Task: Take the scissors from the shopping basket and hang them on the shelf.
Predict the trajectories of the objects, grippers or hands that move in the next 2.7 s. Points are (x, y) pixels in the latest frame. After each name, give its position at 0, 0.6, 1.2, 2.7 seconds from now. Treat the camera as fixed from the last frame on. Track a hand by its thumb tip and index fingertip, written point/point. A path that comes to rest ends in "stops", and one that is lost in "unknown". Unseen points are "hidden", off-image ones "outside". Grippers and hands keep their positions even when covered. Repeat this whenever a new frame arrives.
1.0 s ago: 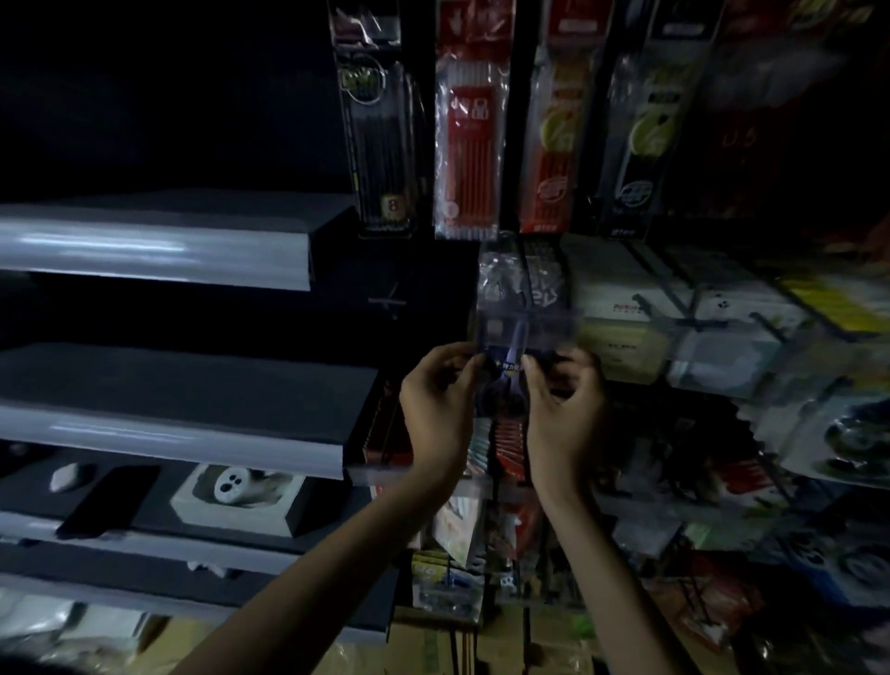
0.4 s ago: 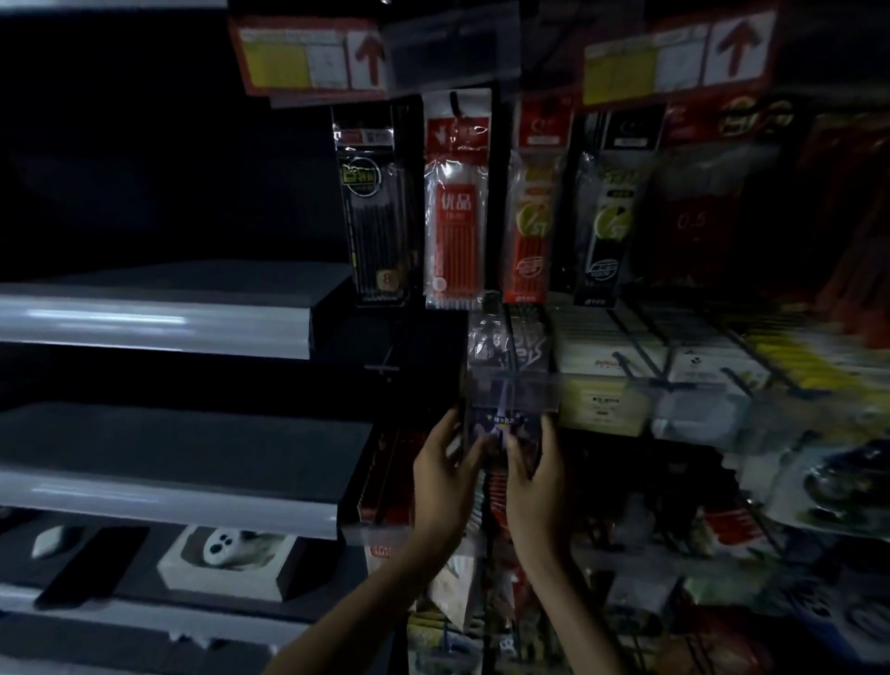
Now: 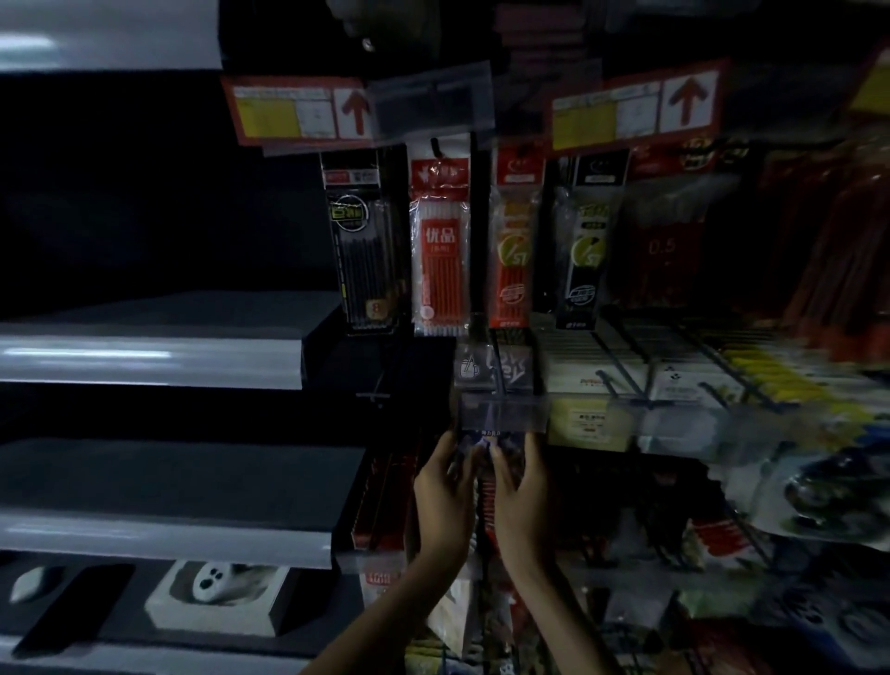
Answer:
left hand: (476, 448)/(475, 434) (472, 459)/(461, 441) (470, 456)/(444, 432) (473, 456)/(462, 441)
right hand: (498, 442)/(528, 412) (506, 460)/(535, 435) stops

